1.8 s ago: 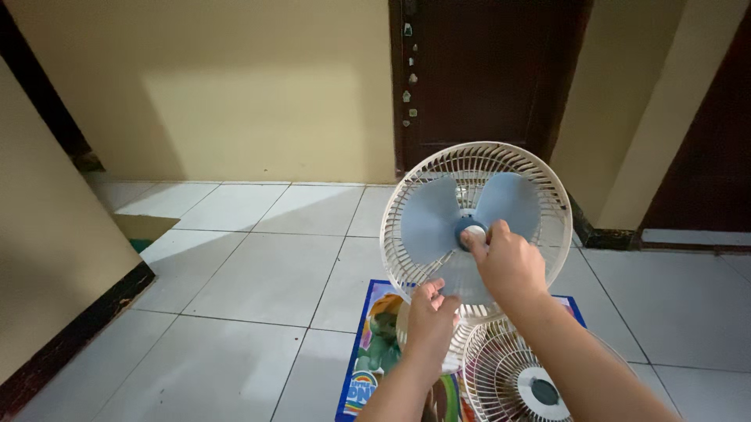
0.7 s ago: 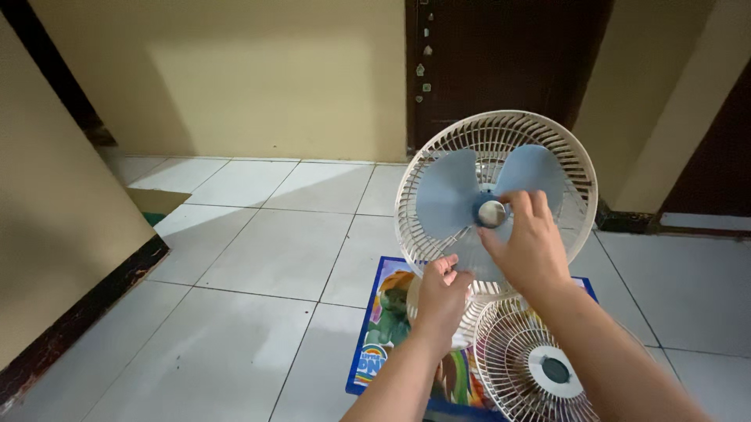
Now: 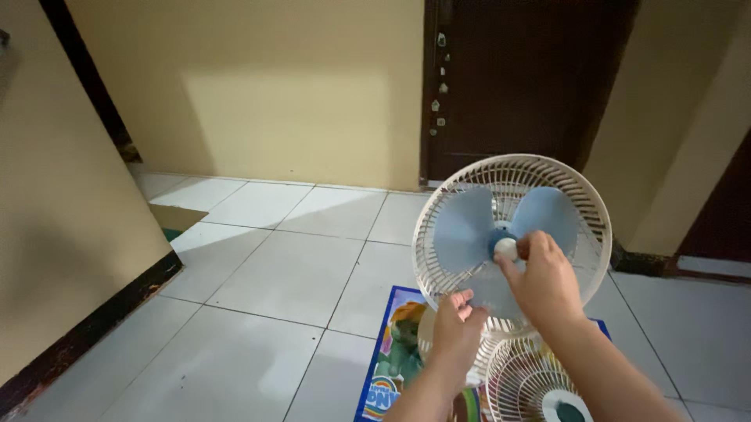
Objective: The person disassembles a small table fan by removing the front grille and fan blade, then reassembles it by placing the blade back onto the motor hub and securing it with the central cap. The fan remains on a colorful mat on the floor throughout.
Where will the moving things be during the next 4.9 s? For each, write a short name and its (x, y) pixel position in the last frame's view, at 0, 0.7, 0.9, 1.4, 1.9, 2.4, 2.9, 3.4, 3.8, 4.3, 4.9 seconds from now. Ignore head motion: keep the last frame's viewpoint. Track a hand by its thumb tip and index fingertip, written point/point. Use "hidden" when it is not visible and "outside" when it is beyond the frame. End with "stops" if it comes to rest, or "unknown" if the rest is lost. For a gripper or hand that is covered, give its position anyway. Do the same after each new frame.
right hand: (500, 257)/(522, 250) (503, 245)/(523, 271) (502, 249)/(530, 238) (501, 254)/(514, 245) (509, 244)/(529, 260) (499, 268)/(511, 240) (504, 253)/(517, 245) (506, 264)/(524, 271) (503, 262)/(506, 239) (504, 256)/(512, 244) (507, 273)/(521, 269)

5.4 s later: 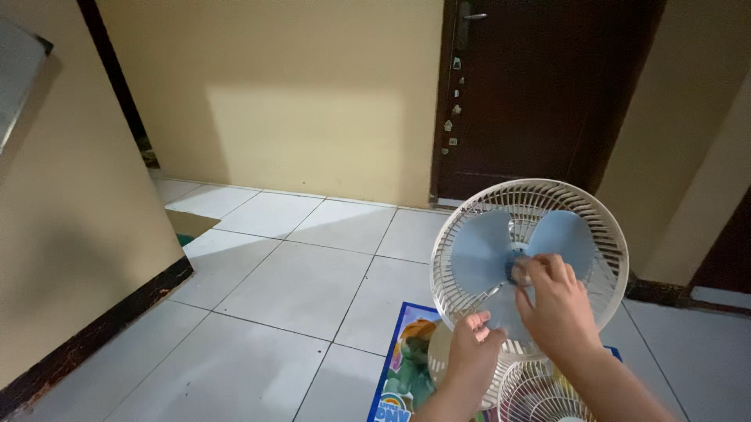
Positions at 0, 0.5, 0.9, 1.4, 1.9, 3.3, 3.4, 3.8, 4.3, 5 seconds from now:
right hand: (519, 292)/(522, 266) (524, 283)/(538, 273) (530, 301)/(540, 286) (526, 304)/(532, 289) (508, 302)/(511, 283) (525, 290)/(540, 270) (522, 284)/(539, 275) (517, 280)/(542, 291) (517, 294)/(526, 269) (522, 287)/(543, 282)

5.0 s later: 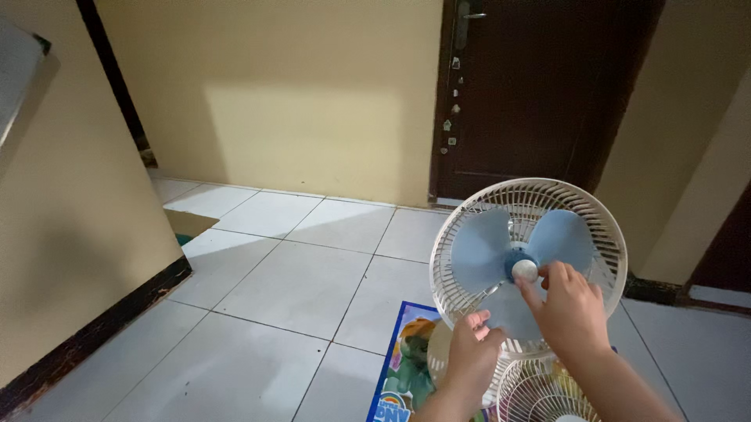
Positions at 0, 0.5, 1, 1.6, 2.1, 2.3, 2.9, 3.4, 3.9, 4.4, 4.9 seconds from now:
white round blade cap: (524, 271) (525, 271) (525, 269) (524, 270) (525, 271) (525, 271) (525, 272) (524, 271) (527, 271) (530, 276) (536, 287)
right hand: (521, 284)/(542, 280) (521, 292)/(540, 290) (522, 287)/(525, 263) (525, 284)/(543, 284) (524, 285)/(540, 264) (523, 287)/(527, 263) (522, 289)/(541, 290) (521, 293)/(528, 258) (522, 286)/(538, 265) (520, 282)/(547, 278) (524, 294)/(549, 288)

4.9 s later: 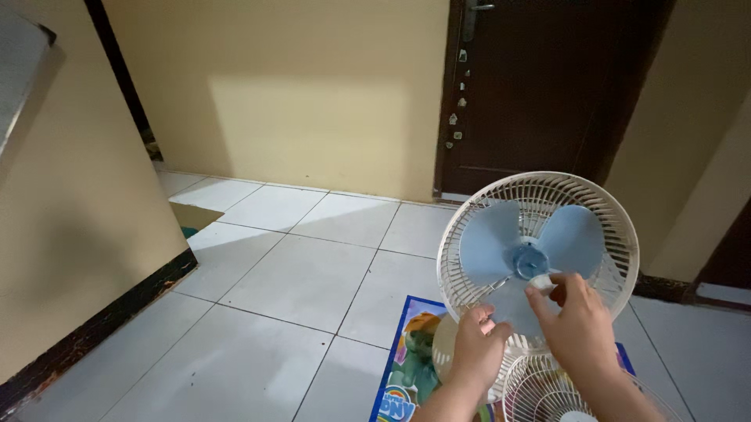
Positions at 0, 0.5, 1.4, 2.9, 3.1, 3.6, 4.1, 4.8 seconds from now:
white round blade cap: (541, 284) (550, 308) (548, 345) (525, 406) hidden hidden hidden outside
left hand: (507, 325)/(488, 308) (504, 329)/(489, 309) (520, 355)/(506, 339) outside/(519, 404) (521, 420)/(509, 400) (522, 421)/(506, 397) (534, 416)/(518, 391) (509, 335)/(491, 316)
right hand: (530, 291)/(554, 285) (541, 318)/(558, 302) (536, 356)/(544, 344) (524, 415)/(527, 407) (519, 416)/(524, 408) (521, 419)/(525, 413) (522, 415)/(524, 404) (532, 370)/(553, 376)

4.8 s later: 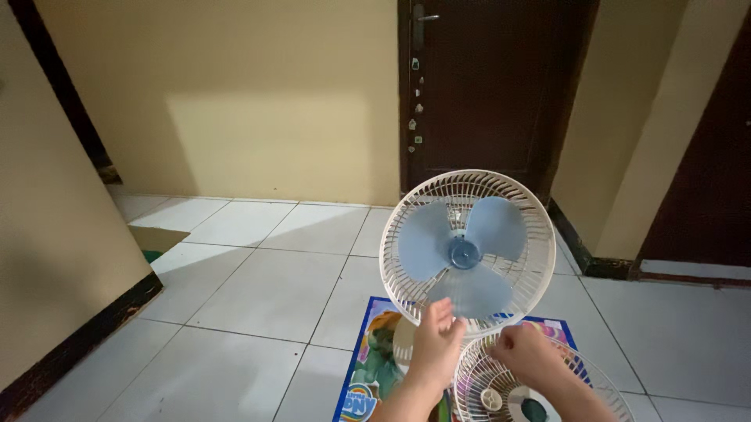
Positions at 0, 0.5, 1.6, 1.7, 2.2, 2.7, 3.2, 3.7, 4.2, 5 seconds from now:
left hand: (461, 321)/(447, 305) (435, 292)/(414, 289) (422, 274)/(424, 267) (422, 276)/(424, 267) stops
right hand: (489, 352)/(509, 356) (496, 298)/(510, 298) (478, 274)/(482, 272) (479, 273)/(483, 268) (482, 274)/(484, 270) (483, 274)/(484, 271) (486, 275)/(485, 275) stops

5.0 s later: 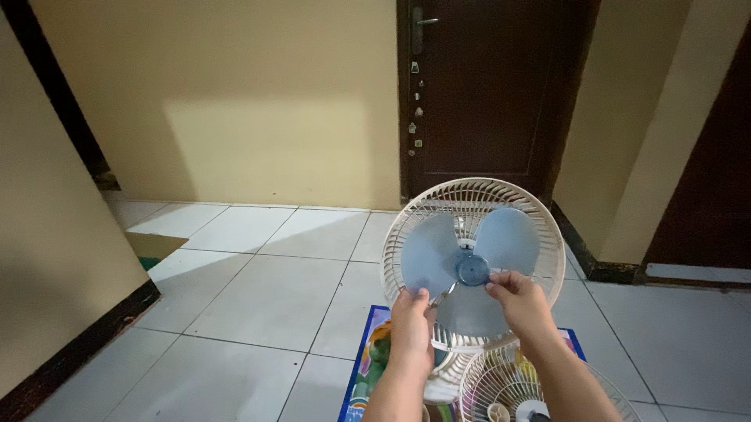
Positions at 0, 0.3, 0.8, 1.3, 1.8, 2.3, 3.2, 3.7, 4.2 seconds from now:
blue three-wing fan blade: (473, 271) (473, 272) (474, 274) (478, 283) (481, 295) (480, 300) (483, 296) (488, 300) (513, 316)
left hand: (422, 290)/(426, 280) (421, 289)/(425, 283) (422, 292)/(427, 282) (426, 292)/(431, 281) (430, 294)/(436, 287) (427, 297)/(432, 288) (424, 303)/(430, 294) stops
right hand: (490, 288)/(488, 288) (490, 288)/(489, 288) (490, 292)/(489, 294) (493, 299)/(492, 302) (498, 311)/(498, 310) (497, 315)/(497, 315) (502, 313)/(502, 316) (506, 315)/(505, 315) (535, 330)/(536, 330)

